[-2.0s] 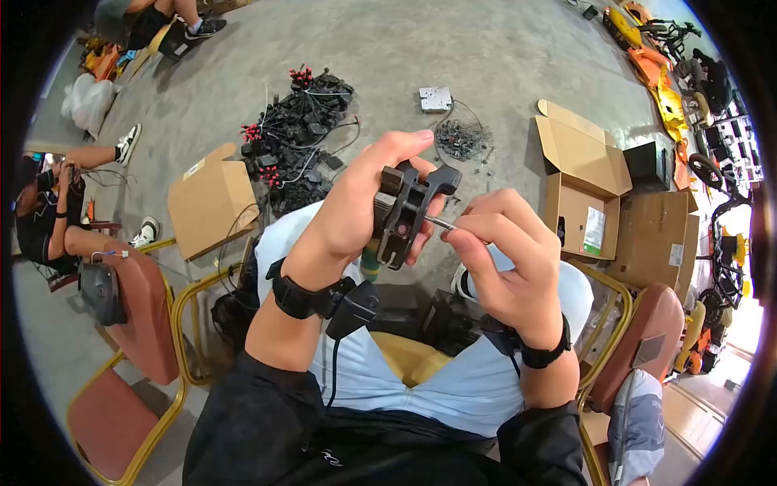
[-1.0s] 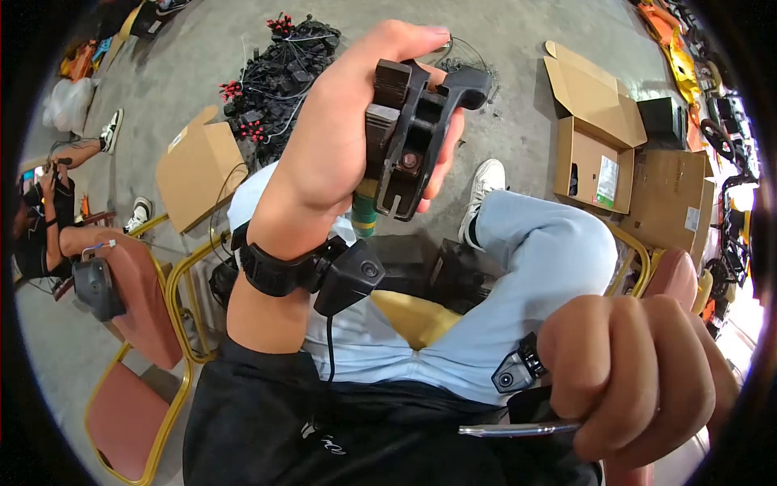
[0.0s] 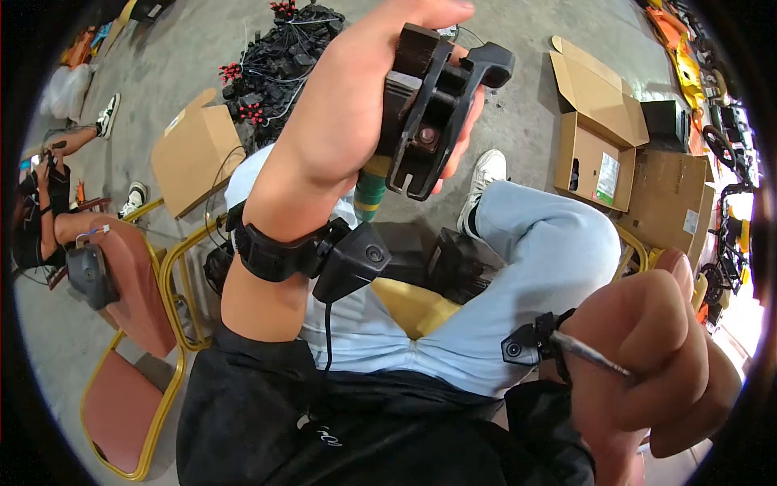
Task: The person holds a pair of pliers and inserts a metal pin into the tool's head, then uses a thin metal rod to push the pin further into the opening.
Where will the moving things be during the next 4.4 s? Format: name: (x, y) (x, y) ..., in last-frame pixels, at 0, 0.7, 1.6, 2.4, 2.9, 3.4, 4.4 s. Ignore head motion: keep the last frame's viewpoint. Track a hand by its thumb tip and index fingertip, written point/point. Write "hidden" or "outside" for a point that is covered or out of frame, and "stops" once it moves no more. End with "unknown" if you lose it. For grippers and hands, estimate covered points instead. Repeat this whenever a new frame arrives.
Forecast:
black plastic lever assembly: (433, 107) (419, 100) (202, 112) (185, 366) (578, 453) outside (334, 282)
green and yellow pliers: (370, 187) (368, 196) (228, 195) (287, 391) (615, 412) outside (362, 348)
thin metal hex key: (592, 355) (562, 356) (369, 84) (480, 131) (510, 183) (490, 183) (477, 275)
left hand: outside/(447, 118) outside/(435, 114) (195, 44)/(200, 116) (126, 322)/(188, 370) (657, 383)/(579, 457) unknown
right hand: (529, 376)/(538, 382) outside (371, 42)/(362, 49) (491, 159)/(442, 143) (469, 202)/(485, 204) (473, 189)/(485, 192) (461, 257)/(427, 241)

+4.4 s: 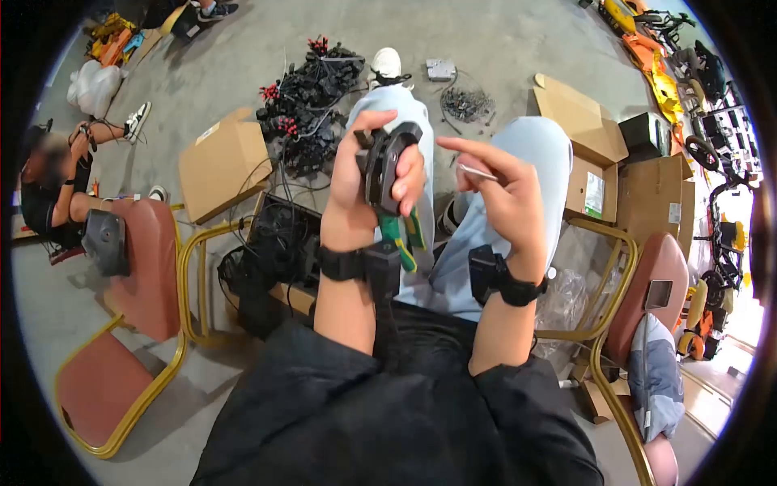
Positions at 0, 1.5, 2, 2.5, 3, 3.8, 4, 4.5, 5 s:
black plastic lever assembly: (385, 166) (382, 153) (407, 152) (407, 156) (388, 157) (397, 160) stops
green and yellow pliers: (398, 231) (398, 205) (421, 200) (415, 198) (402, 202) (408, 206) (414, 207) (408, 203) (409, 202)
thin metal hex key: (478, 173) (435, 112) (448, 143) (426, 152) (422, 151) (418, 159) (424, 158) (420, 154) (415, 150)
left hand: (379, 109)/(392, 168) (381, 117)/(388, 153) (403, 112)/(410, 154) (404, 113)/(414, 158) (386, 114)/(391, 160) (393, 117)/(405, 165) (396, 118)/(410, 163) (395, 121)/(410, 161) (392, 117)/(405, 158)
right hand: (466, 159)/(444, 150) (441, 126)/(419, 138) (452, 148)/(446, 156) (440, 158)/(433, 151) (439, 158)/(435, 152) (436, 175)/(431, 156) (437, 171)/(436, 156) (430, 160)/(428, 157) (426, 156)/(419, 155)

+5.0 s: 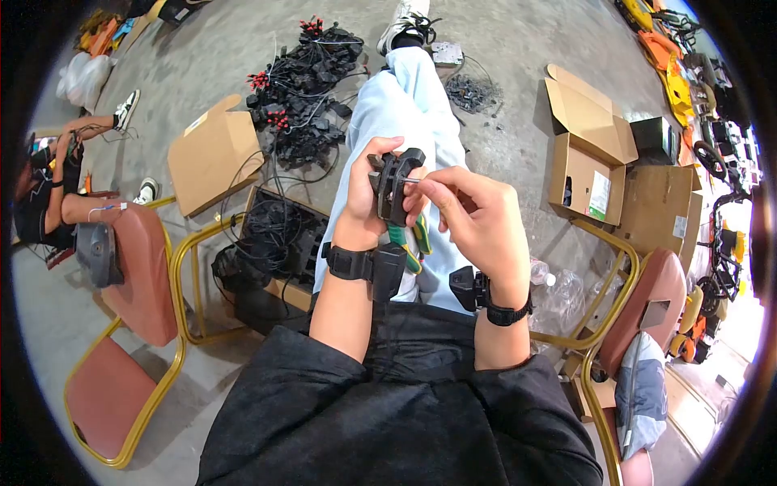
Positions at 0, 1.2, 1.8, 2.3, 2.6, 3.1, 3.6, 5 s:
right hand: (428, 191)/(420, 187) (434, 190)/(429, 172) (437, 190)/(429, 170) (440, 190)/(438, 180) (443, 195)/(429, 172) (446, 186)/(442, 177) (447, 184)/(435, 173) (442, 188)/(428, 171)

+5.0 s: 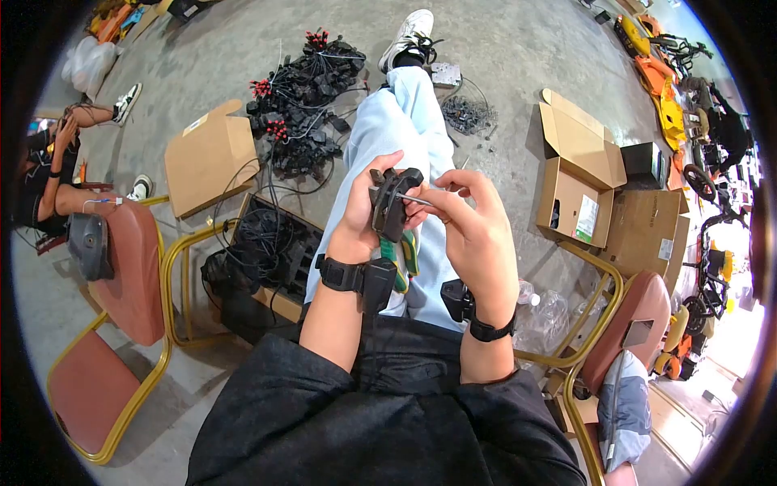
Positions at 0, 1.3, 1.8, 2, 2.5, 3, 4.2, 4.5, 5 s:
left hand: (394, 149)/(405, 193) (377, 151)/(406, 194) (383, 153)/(409, 193) (380, 156)/(404, 198) (380, 153)/(406, 193) (384, 154)/(408, 195) (395, 170)/(420, 189) (391, 167)/(420, 182) (373, 147)/(428, 179)

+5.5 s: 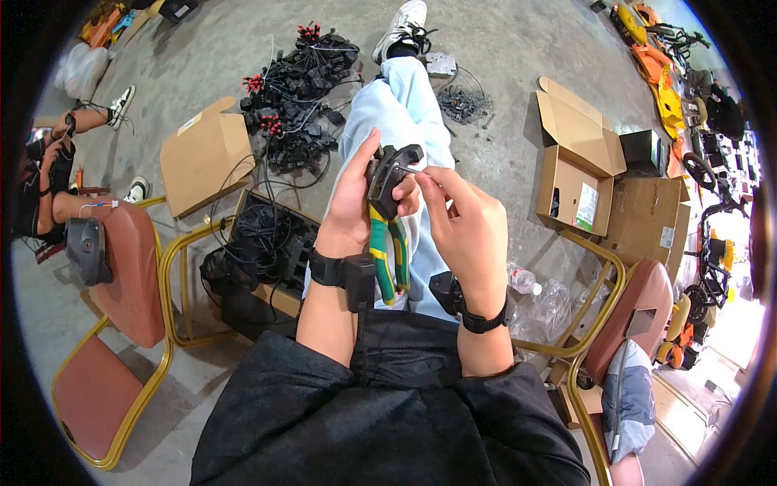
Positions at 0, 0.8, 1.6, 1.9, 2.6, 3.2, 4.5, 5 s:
left hand: (367, 130)/(411, 167) (380, 136)/(428, 161) (399, 141)/(411, 181) (394, 143)/(408, 180) (400, 154)/(411, 179) stops
right hand: (426, 180)/(428, 174) (443, 191)/(435, 182) (434, 182)/(432, 183) stops

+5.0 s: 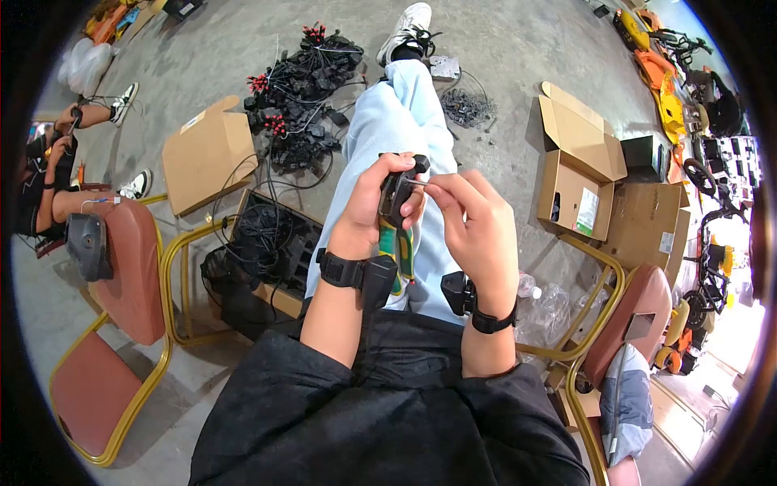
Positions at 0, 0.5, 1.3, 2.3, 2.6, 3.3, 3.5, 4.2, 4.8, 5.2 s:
black plastic lever assembly: (397, 191) (398, 190) (399, 190) (396, 192) (396, 192) (398, 191) (399, 190) (398, 190) (400, 201) (430, 213)
green and yellow pliers: (393, 242) (394, 242) (393, 241) (393, 243) (394, 242) (394, 242) (394, 243) (393, 242) (394, 263) (411, 270)
thin metal hex key: (420, 182) (421, 182) (421, 182) (419, 182) (420, 182) (421, 182) (420, 183) (418, 183) (424, 188) (463, 211)
left hand: (406, 156)/(415, 179) (407, 155)/(415, 179) (407, 155)/(416, 176) (405, 155)/(416, 178) (405, 156)/(415, 179) (406, 153)/(416, 179) (405, 153)/(418, 177) (405, 153)/(416, 178) (409, 157)/(420, 190) (442, 172)/(447, 197)
right hand: (440, 189)/(439, 184) (440, 191)/(437, 189) (440, 190)/(436, 183) (442, 187)/(437, 180) (439, 191)/(436, 189) (437, 188)/(436, 186) (441, 190)/(438, 184) (438, 191)/(437, 185) (445, 197)/(445, 197) (472, 219)/(470, 204)

